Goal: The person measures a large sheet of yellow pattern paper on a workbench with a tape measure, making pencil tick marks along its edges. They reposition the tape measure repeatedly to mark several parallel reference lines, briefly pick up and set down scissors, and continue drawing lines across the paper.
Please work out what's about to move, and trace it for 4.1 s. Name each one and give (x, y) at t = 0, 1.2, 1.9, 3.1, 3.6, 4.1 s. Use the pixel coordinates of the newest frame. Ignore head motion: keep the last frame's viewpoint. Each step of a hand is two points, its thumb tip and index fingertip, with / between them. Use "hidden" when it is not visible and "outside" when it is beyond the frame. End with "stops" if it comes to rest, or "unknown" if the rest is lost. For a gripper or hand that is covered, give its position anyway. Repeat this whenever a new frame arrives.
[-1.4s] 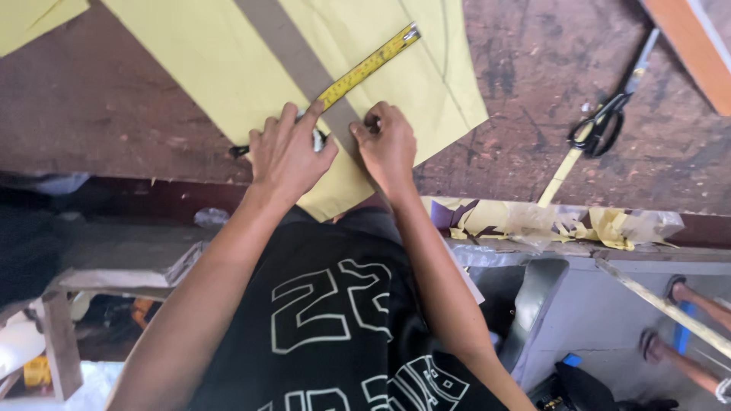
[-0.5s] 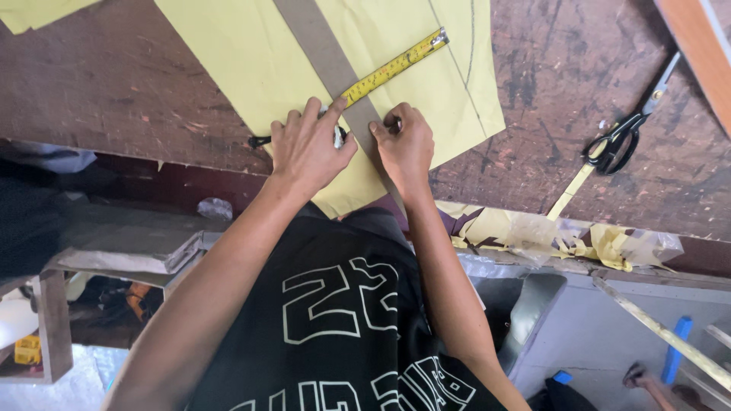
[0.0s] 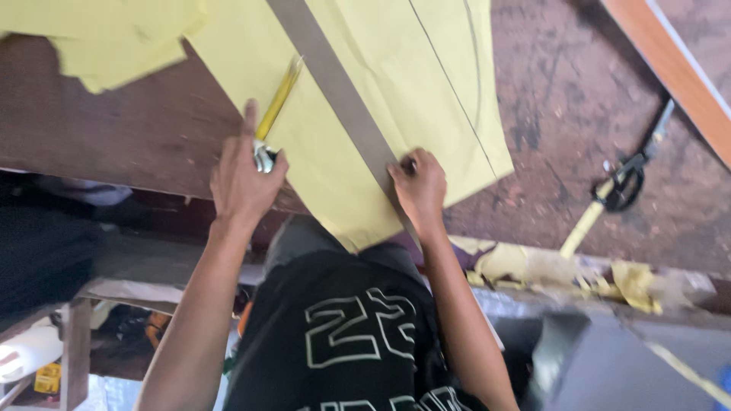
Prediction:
silver tape measure with yellow blade: (262, 158) (182, 134) stops
short dark pencil: (410, 167) (432, 167) (360, 75) (458, 246) (370, 176) (358, 145)
long grey-brown straightedge: (333, 86) (354, 127) (337, 83) (377, 144) (355, 116) (333, 80)
left hand: (283, 158)/(247, 104) (350, 129)/(301, 46) (359, 129)/(316, 45) (365, 130)/(331, 84) (348, 74)/(335, 51) (340, 26)/(334, 29)
right hand: (390, 167)/(407, 168) (423, 178)/(419, 160) (366, 84)/(363, 72) (458, 255)/(452, 242) (374, 190)/(373, 175) (364, 158)/(358, 142)

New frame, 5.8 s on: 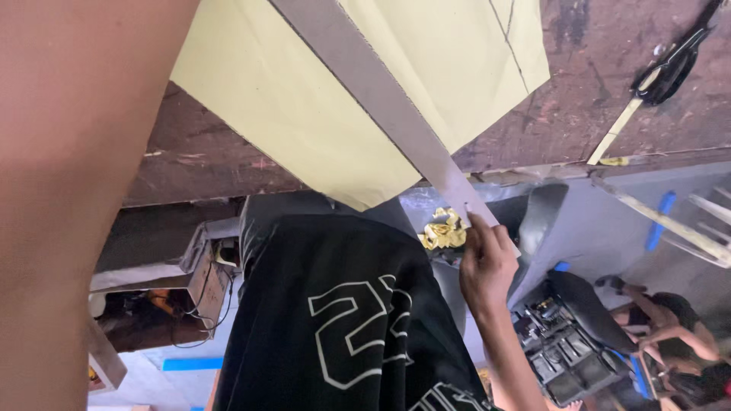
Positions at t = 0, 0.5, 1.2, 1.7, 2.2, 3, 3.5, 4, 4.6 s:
silver tape measure with yellow blade: (82, 125) (82, 125) (82, 125) (82, 125) (82, 125) (82, 125) (82, 125) (82, 125) outside
short dark pencil: (469, 215) (479, 177) (592, 83) outside (425, 103) (475, 69) (467, 80) (448, 100) (535, 97)
long grey-brown straightedge: (365, 80) (364, 86) (598, 58) outside hidden hidden hidden hidden hidden
large yellow pattern paper with drawn lines: (371, 29) (371, 29) (371, 29) (371, 29) (317, 14) (318, 33) outside (312, 26) (318, 28)
right hand: (471, 232)/(468, 216) (434, 204)/(463, 174) (518, 106)/(569, 81) (532, 31)/outside (386, 144)/(412, 86) (435, 101)/(453, 67) (472, 90)/(472, 58) (437, 111)/(441, 60) (528, 75)/(522, 73)

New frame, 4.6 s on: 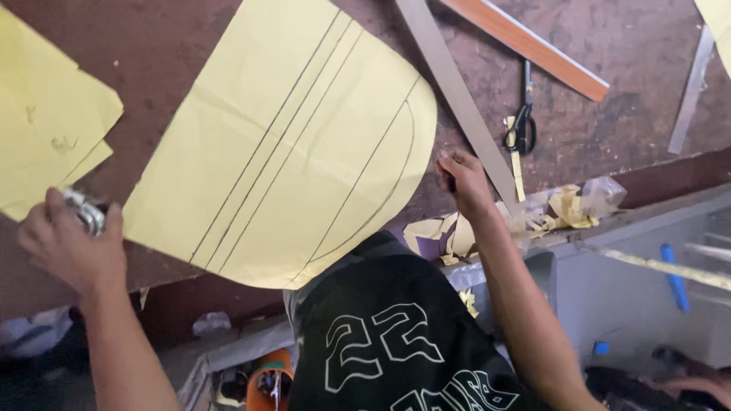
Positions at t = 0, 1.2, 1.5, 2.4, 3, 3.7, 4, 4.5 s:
silver tape measure with yellow blade: (83, 212) (388, 183) (373, 167) (337, 142) (329, 145) stops
short dark pencil: (447, 167) (478, 135) (485, 127) (434, 85) (402, 59) (409, 86) (409, 85) (396, 94)
left hand: (117, 217)/(56, 200) (400, 193)/(370, 162) (386, 177)/(354, 142) (345, 161)/(334, 127) (338, 163)/(324, 129) stops
right hand: (438, 155)/(437, 156) (434, 104)/(431, 71) (408, 171)/(404, 127) (375, 60)/(376, 58) (382, 61)/(381, 61) (397, 90)/(397, 78) (397, 90)/(397, 78) (397, 104)/(387, 88)

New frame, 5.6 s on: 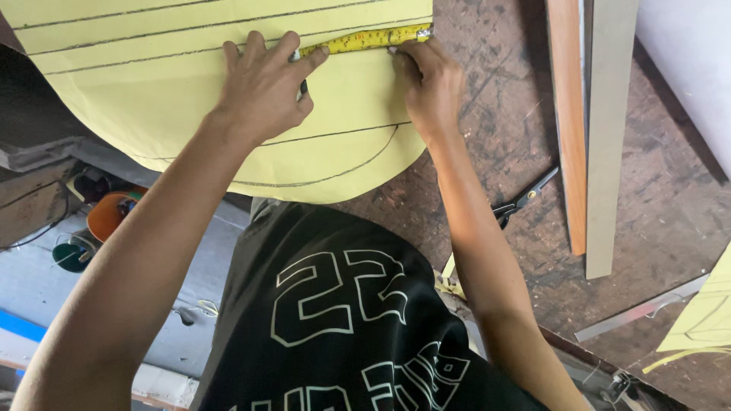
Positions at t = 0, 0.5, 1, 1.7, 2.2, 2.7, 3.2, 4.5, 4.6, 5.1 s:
silver tape measure with yellow blade: (298, 73) (299, 72) outside outside outside outside outside outside outside (15, 24)
short dark pencil: (403, 59) (429, 82) (418, 105) (430, 65) outside outside outside outside outside outside
left hand: (303, 97)/(321, 51) (302, 97)/(322, 51) (272, 17)/outside (287, 13)/outside (287, 16)/outside (284, 19)/outside (283, 16)/outside (36, 35)/outside (18, 25)/outside (28, 21)/(33, 7)
right hand: (402, 60)/(402, 51) (429, 93)/(423, 74) (401, 118)/(406, 92) (427, 73)/(431, 50) outside outside (423, 3)/outside outside outside outside

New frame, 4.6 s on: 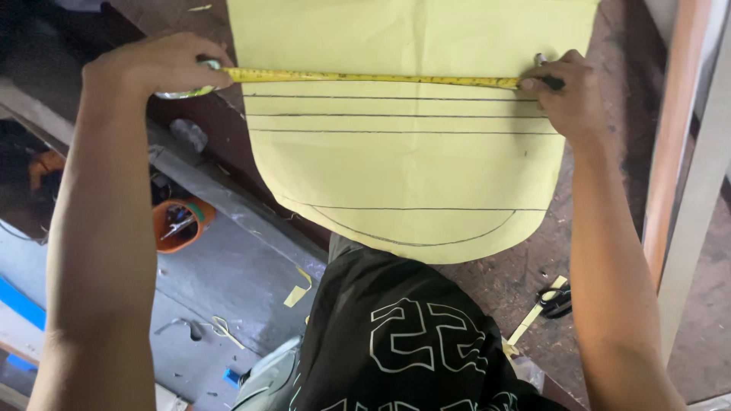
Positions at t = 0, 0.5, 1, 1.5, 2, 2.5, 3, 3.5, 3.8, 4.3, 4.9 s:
silver tape measure with yellow blade: (196, 78) (213, 77) (223, 79) (212, 73) (217, 75) (215, 79) (215, 78) (213, 78) (214, 79) (213, 78) (220, 79)
short dark pencil: (548, 73) (554, 76) (598, 127) (585, 137) (518, 122) (567, 108) (568, 104) (488, 103) (484, 101) (484, 103) (446, 105)
left hand: (226, 83)/(224, 61) (226, 77)/(227, 66) (231, 82)/(229, 69) (218, 75)/(212, 66) (217, 77)/(218, 67) (215, 78)/(212, 74) (218, 76)/(214, 71) (216, 77)/(214, 69) (214, 78)/(215, 72) stops
right hand: (524, 84)/(529, 74) (533, 83)/(530, 71) (586, 116)/(592, 101) (571, 131)/(575, 120) (515, 131)/(527, 107) (557, 104)/(557, 85) (561, 112)/(581, 88) (488, 111)/(491, 97) (484, 106)/(485, 92) (485, 105)/(484, 95) (450, 106)/(447, 94)

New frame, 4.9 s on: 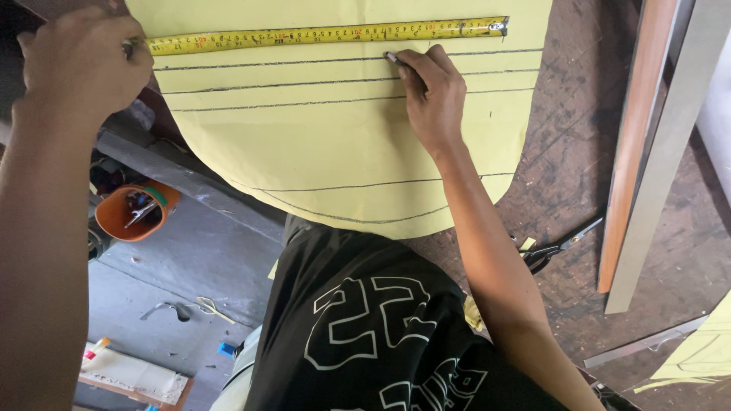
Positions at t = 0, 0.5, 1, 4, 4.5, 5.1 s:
silver tape measure with yellow blade: (130, 48) (129, 49) (131, 49) (148, 52) (153, 55) (151, 45)
short dark pencil: (400, 65) (407, 56) (407, 54) (268, 64) (238, 54) (235, 53)
left hand: (123, 52)/(124, 44) (121, 50)/(118, 44) (124, 50)/(125, 44) (154, 38)/(143, 47) (155, 36)/(151, 48) (155, 36)/(148, 39)
right hand: (404, 66)/(399, 53) (410, 57)/(406, 44) (412, 57)/(404, 45) (271, 65)/(262, 55) (240, 56)/(231, 46) (236, 53)/(225, 48)

